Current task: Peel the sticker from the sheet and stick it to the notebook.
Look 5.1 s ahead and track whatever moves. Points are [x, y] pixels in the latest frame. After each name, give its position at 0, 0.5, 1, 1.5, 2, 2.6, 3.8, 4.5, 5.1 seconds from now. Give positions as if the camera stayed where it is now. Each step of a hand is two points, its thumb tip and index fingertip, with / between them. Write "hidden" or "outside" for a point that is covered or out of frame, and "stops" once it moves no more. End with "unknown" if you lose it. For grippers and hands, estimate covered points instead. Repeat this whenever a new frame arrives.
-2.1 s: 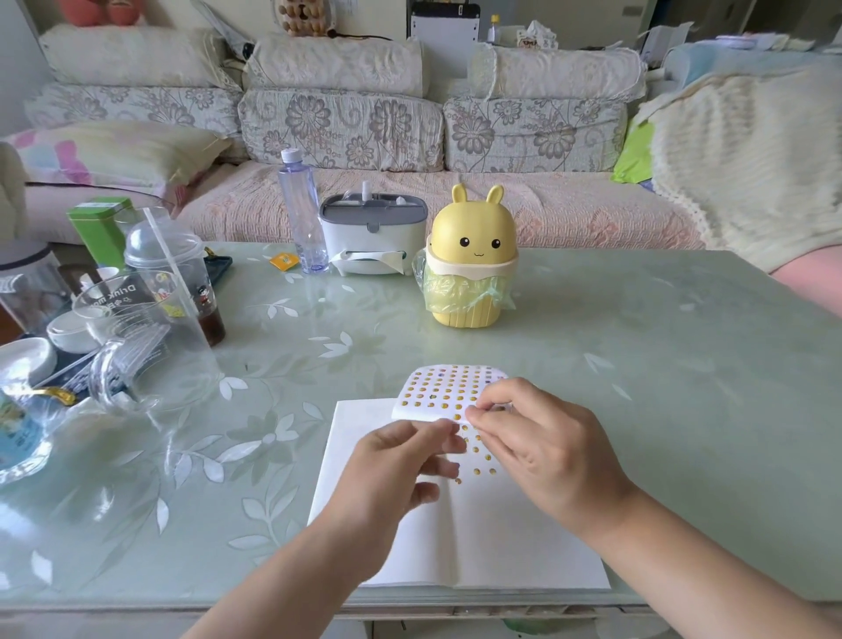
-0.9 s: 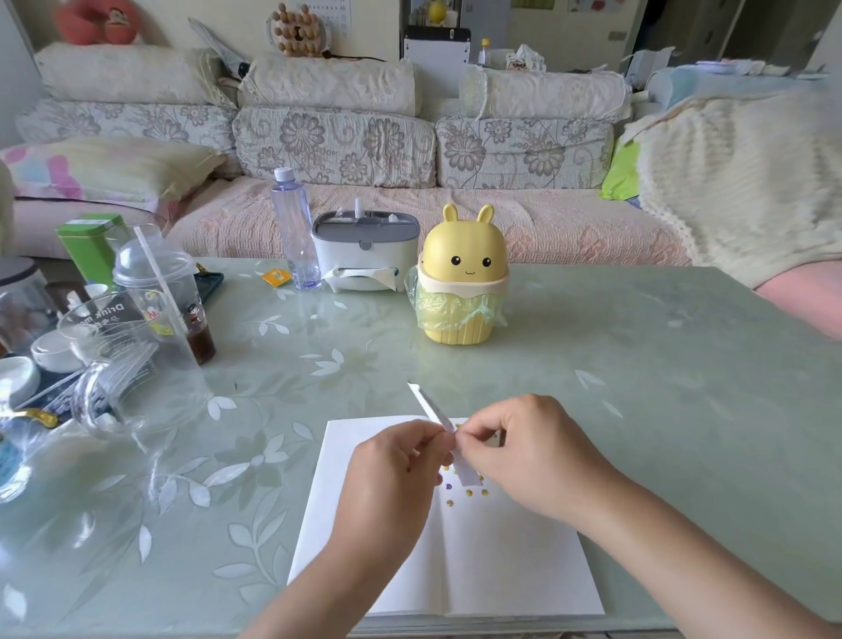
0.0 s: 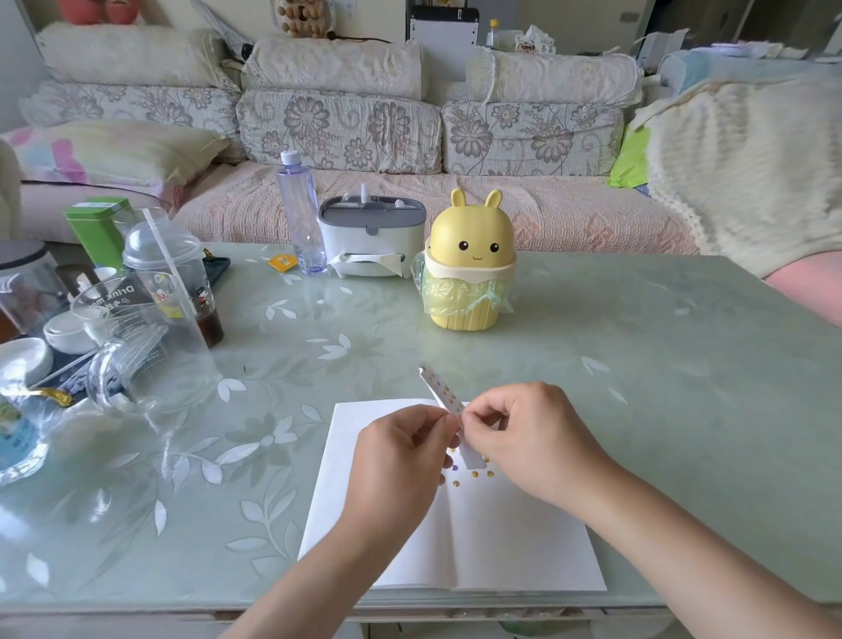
sticker sheet: [450, 408] [445, 407] [442, 422] [456, 428] [434, 416] [457, 427] [443, 397] [471, 421] [423, 397]
left hand: [443, 419]/[463, 433] [440, 414]/[457, 425] [403, 428]/[407, 450] [438, 431]/[435, 411] [413, 403]/[386, 380] [441, 447]/[436, 411] [445, 410]/[457, 409] [433, 410]/[439, 416] [383, 391]/[392, 400]
right hand: [468, 417]/[469, 444] [461, 408]/[460, 424] [471, 404]/[476, 417] [507, 463]/[512, 471] [515, 484]/[496, 466] [456, 426]/[447, 415] [452, 402]/[452, 415] [459, 395]/[454, 409] [484, 490]/[502, 508]

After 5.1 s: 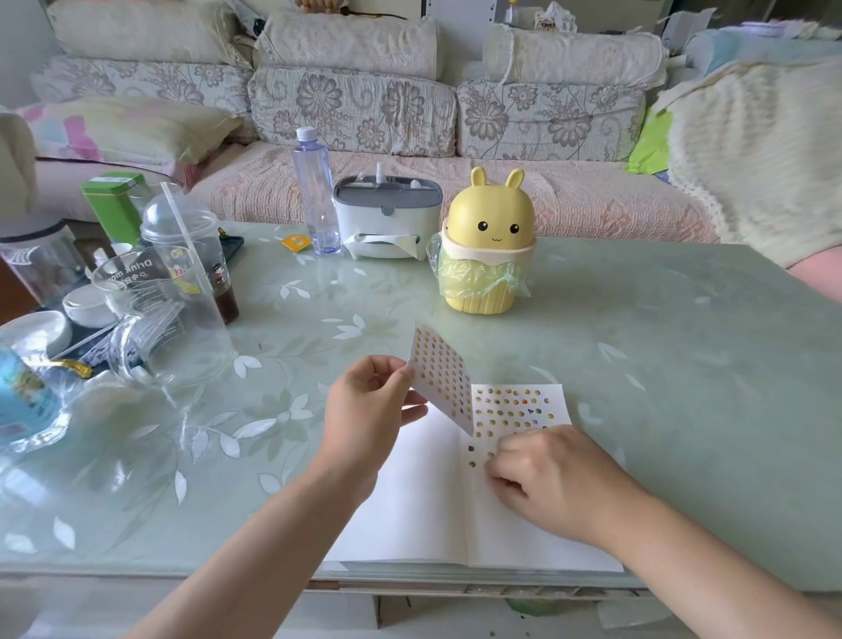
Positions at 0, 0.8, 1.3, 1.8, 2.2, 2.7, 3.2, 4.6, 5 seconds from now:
sticker sheet: [442, 377] [480, 363] [457, 382] [463, 381] [465, 386] [459, 379] [464, 382] [468, 387] [474, 387]
left hand: [402, 370]/[410, 378] [437, 391]/[454, 389] [447, 394]/[453, 397] [457, 392]/[465, 396] [461, 391]/[473, 394] [459, 388]/[480, 393] [465, 395]/[480, 397] [462, 386]/[477, 394] [468, 394]/[482, 401]
right hand: [502, 470]/[519, 489] [483, 397]/[473, 386] [461, 390]/[466, 401] [478, 385]/[482, 398] [474, 390]/[473, 393] [479, 381]/[476, 393] [486, 384]/[482, 398] [477, 379]/[479, 391] [488, 379]/[490, 400]

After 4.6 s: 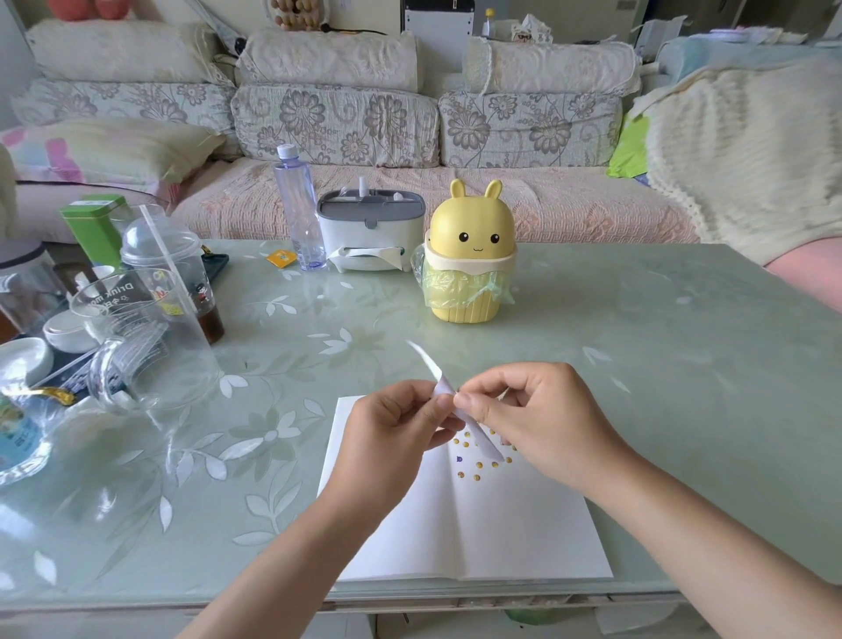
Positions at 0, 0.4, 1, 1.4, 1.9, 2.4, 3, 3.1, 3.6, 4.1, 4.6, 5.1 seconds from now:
sticker sheet: [450, 399] [456, 399] [441, 379] [455, 381] [486, 368] [481, 361] [451, 391] [449, 389] [464, 392] [456, 388] stops
left hand: [444, 398]/[459, 406] [451, 406]/[465, 412] [409, 385]/[423, 392] [420, 387]/[434, 395] [458, 397]/[472, 403] [464, 397]/[479, 406] [462, 404]/[475, 423] [466, 403]/[478, 422] [475, 397]/[483, 415] [466, 399]/[480, 413] [459, 390]/[468, 408] [459, 397]/[468, 411]
right hand: [458, 391]/[460, 403] [470, 390]/[472, 411] [511, 471]/[518, 488] [516, 495]/[502, 485] [512, 402]/[497, 385] [475, 399]/[474, 384] [474, 398]/[470, 410] [474, 398]/[475, 412] [486, 391]/[483, 407] [479, 389]/[477, 412] [474, 389]/[467, 399] [481, 390]/[480, 415]

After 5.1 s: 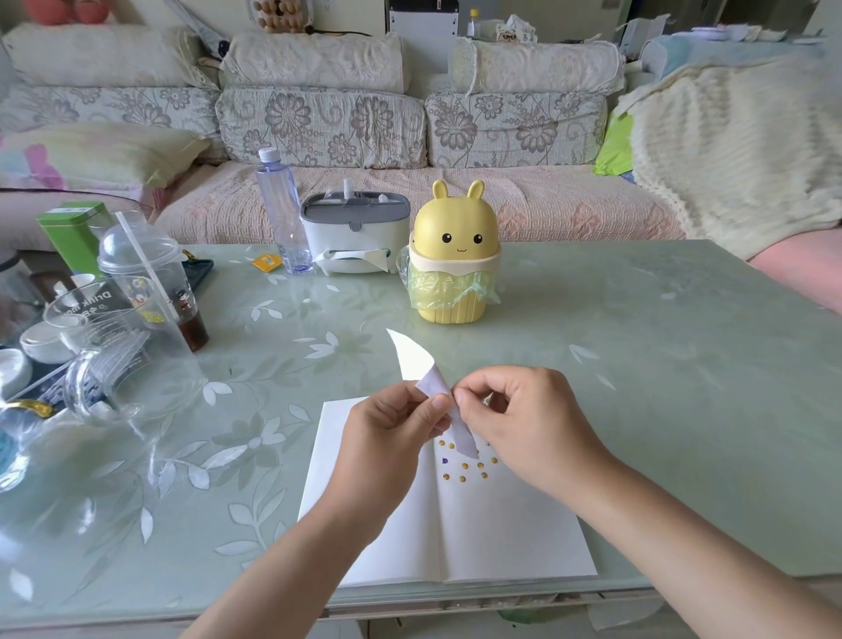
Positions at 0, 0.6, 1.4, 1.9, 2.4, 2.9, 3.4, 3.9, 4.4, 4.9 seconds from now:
sticker sheet: [437, 387] [464, 409] [449, 428] [446, 405] [426, 403] [409, 383] [432, 372] [464, 389] [469, 384] [504, 382]
left hand: [440, 399]/[450, 413] [432, 404]/[438, 383] [410, 405]/[398, 415] [403, 403]/[411, 412] [405, 381]/[426, 402] [414, 385]/[430, 398] [439, 384]/[449, 397] [434, 374]/[443, 390] [430, 372]/[439, 384] [462, 400]/[479, 404]
right hand: [462, 392]/[461, 417] [452, 381]/[463, 320] [473, 377]/[473, 389] [449, 371]/[447, 334] [427, 381]/[420, 383] [424, 379]/[413, 385] [451, 384]/[453, 395] [507, 405]/[510, 418] [524, 483]/[550, 500] [501, 405]/[489, 388]

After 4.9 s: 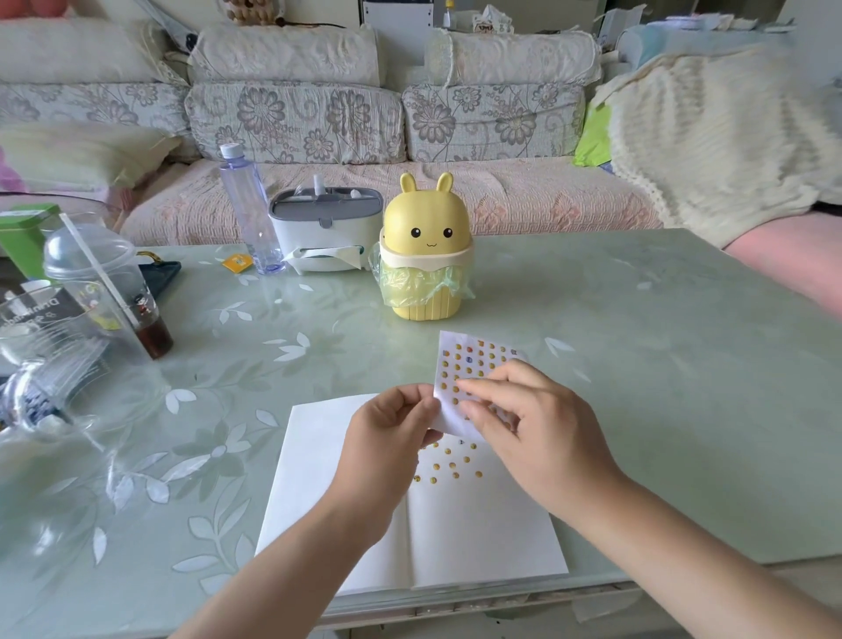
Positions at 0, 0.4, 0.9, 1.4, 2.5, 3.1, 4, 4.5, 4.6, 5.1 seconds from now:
sticker sheet: [471, 379] [448, 382] [433, 394] [444, 401] [445, 372] [450, 372] [445, 399] [452, 395] [452, 391] [461, 394]
left hand: [429, 400]/[447, 403] [427, 398]/[454, 411] [426, 400]/[450, 419] [426, 399]/[443, 415] [400, 377]/[417, 388] [427, 384]/[453, 395] [427, 388]/[447, 405] [427, 387]/[441, 402] stops
right hand: [467, 404]/[456, 387] [453, 398]/[444, 391] [447, 401]/[452, 424] [447, 397]/[454, 414] [508, 465]/[541, 477] [450, 389]/[447, 388] [450, 390]/[452, 404] [452, 379]/[452, 398] [452, 378]/[452, 394] [455, 366]/[455, 382]

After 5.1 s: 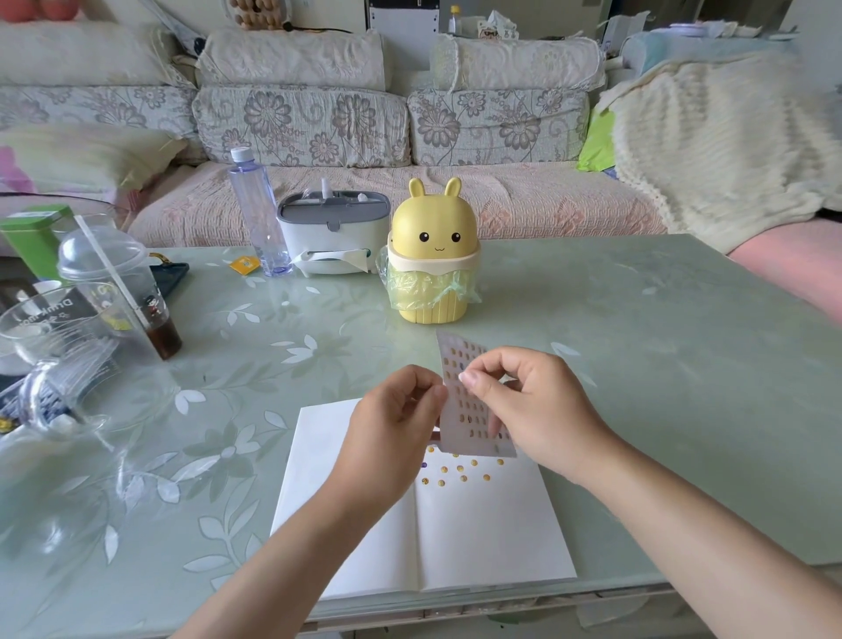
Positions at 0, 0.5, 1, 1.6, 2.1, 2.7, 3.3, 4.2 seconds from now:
sticker sheet: [471, 398] [433, 382] [455, 387] [444, 392] [438, 411] [438, 395] [438, 395] [415, 355]
left hand: [437, 390]/[448, 404] [402, 374]/[417, 381] [413, 379]/[430, 390] [421, 384]/[439, 400] [419, 392]/[434, 405] [422, 387]/[431, 398] [418, 387]/[424, 398] [403, 388]/[404, 398]
right hand: [465, 370]/[465, 386] [515, 449]/[515, 454] [516, 389]/[506, 395] [446, 396]/[433, 389] [439, 385]/[434, 394] [442, 373]/[442, 389] [434, 369]/[431, 381] [428, 390]/[434, 403]

